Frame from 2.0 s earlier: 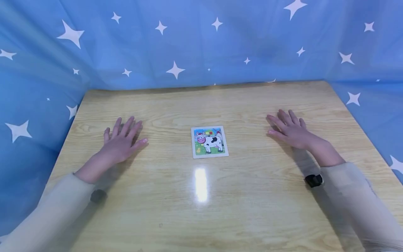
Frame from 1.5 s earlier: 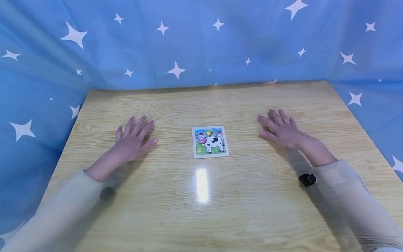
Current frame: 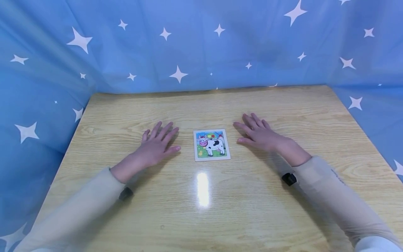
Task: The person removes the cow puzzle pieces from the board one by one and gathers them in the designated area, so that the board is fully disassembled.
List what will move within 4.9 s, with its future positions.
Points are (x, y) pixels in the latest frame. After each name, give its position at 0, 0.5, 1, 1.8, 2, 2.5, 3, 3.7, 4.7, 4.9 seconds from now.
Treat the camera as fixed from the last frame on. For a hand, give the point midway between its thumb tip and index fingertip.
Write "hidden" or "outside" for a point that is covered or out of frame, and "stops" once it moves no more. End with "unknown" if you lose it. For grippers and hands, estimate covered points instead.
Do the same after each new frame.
left hand: (183, 137) (190, 139) (195, 141) (200, 144) stops
right hand: (241, 132) (235, 133) (229, 134) (220, 138) stops

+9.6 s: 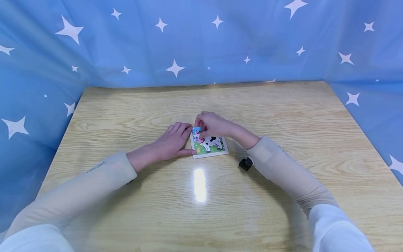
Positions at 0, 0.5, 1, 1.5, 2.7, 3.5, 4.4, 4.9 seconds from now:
blue corner puzzle piece with cow's horns: (197, 132) (199, 131) (206, 129) (214, 126) (234, 125) (244, 125) (245, 126) (245, 129)
right hand: (203, 133) (205, 130) (212, 125) (221, 123) (241, 121) (250, 121) (252, 124) (248, 122)

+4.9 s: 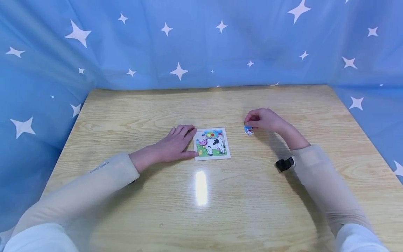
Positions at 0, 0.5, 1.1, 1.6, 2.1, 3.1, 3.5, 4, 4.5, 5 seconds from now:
right hand: (251, 125) (241, 126) (231, 128) (224, 132) (216, 135) (209, 137) stops

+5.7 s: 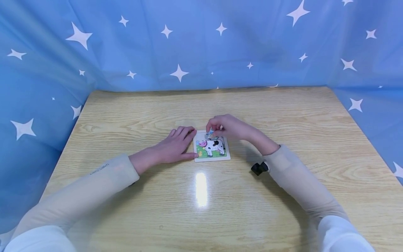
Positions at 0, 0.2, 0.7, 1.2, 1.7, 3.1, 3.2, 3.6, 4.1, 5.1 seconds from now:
puzzle piece with yellow and red trees: (212, 134) (216, 133) (225, 131) (233, 131) (241, 130) (259, 130) stops
right hand: (215, 134) (220, 133) (227, 132) (235, 130) (243, 127) (261, 126) (261, 126) (261, 126) (261, 127) (251, 128)

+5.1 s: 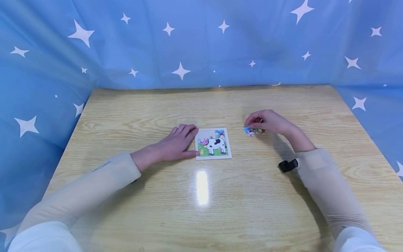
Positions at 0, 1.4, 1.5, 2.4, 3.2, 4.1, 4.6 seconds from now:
right hand: (253, 126) (230, 132) (228, 133) (224, 138) (224, 138) (224, 136) (226, 132)

